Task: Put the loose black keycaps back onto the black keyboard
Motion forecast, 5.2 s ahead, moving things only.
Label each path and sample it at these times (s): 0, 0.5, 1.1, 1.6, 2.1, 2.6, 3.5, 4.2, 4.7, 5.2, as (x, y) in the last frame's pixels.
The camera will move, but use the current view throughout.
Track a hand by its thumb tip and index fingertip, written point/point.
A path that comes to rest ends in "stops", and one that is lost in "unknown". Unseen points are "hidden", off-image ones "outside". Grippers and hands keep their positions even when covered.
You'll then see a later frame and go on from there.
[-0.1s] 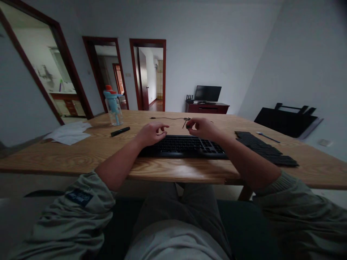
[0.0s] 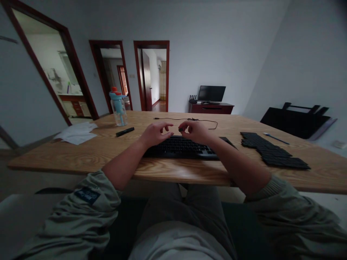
black keycap: (180, 130) (173, 133) (163, 134) (163, 135) (164, 135) (165, 136) (164, 136) (164, 137) hidden hidden
left hand: (172, 133)/(173, 126) (171, 134)/(174, 131) (162, 136)/(164, 134) (163, 137)/(164, 137) (163, 137)/(165, 137) (164, 137)/(166, 137) (163, 137)/(165, 137) (158, 138)/(164, 139) (163, 138)/(166, 138) (160, 141)/(165, 140)
right hand: (182, 133)/(179, 130) (174, 133)/(171, 132) (183, 135)/(180, 132) (183, 137)/(180, 137) (182, 138)/(179, 138) (182, 138)/(180, 138) (182, 138)/(179, 138) (182, 139)/(180, 140) (183, 138)/(181, 138) (215, 120)/(214, 121)

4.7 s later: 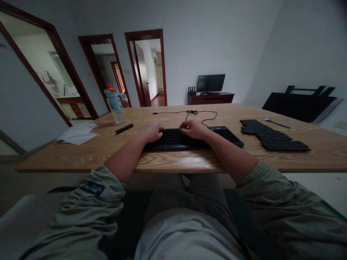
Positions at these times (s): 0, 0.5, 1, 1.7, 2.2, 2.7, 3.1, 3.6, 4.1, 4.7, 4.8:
black keycap: hidden hidden (243, 129) (225, 123) (213, 120) (176, 121) (178, 125) (176, 126) (175, 126) (165, 129) (167, 128)
left hand: (162, 132)/(165, 132) (159, 135)/(164, 133) (160, 132)/(164, 131) (161, 132)/(165, 131) (163, 124)/(167, 121) (176, 121)/(176, 120) (177, 125)/(176, 124) (177, 125)/(175, 124) (175, 127)/(174, 125) (164, 130)/(164, 130) (166, 130)/(166, 129)
right hand: (182, 130)/(180, 131) (212, 110)/(212, 110) (247, 130)/(241, 128) unknown

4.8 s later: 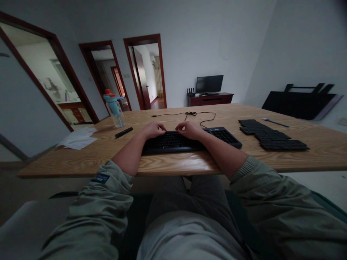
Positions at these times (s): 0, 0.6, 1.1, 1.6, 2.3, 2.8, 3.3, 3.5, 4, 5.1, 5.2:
black keycap: (165, 131) (166, 132) (164, 133) (165, 134) (171, 130) (175, 127) (170, 131) (170, 130) (174, 126) stops
left hand: (165, 132)/(165, 132) (165, 134)/(167, 132) (163, 135)/(167, 134) (161, 136)/(168, 135) (163, 136)/(167, 136) (174, 131)/(175, 128) (170, 131)/(171, 129) (168, 131)/(170, 130) (173, 127)/(174, 125) stops

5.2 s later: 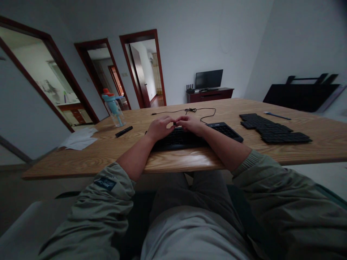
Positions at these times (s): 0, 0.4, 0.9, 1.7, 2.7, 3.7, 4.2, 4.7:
black keycap: (175, 124) (169, 127) (170, 129) (170, 128) (169, 130) (170, 129) (168, 130) hidden
left hand: (174, 126)/(176, 123) (169, 127)/(169, 126) (170, 130)/(171, 130) (169, 130)/(171, 129) (168, 130)/(170, 130) (169, 130)/(171, 129) (166, 131)/(171, 131) (164, 132)/(172, 130)

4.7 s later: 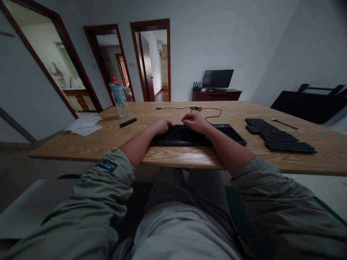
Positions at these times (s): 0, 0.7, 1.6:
left hand: (167, 128)/(175, 126) (170, 129)/(174, 128) (163, 197)/(168, 191)
right hand: (184, 122)/(181, 123) (188, 117)/(185, 118) (237, 190)/(241, 179)

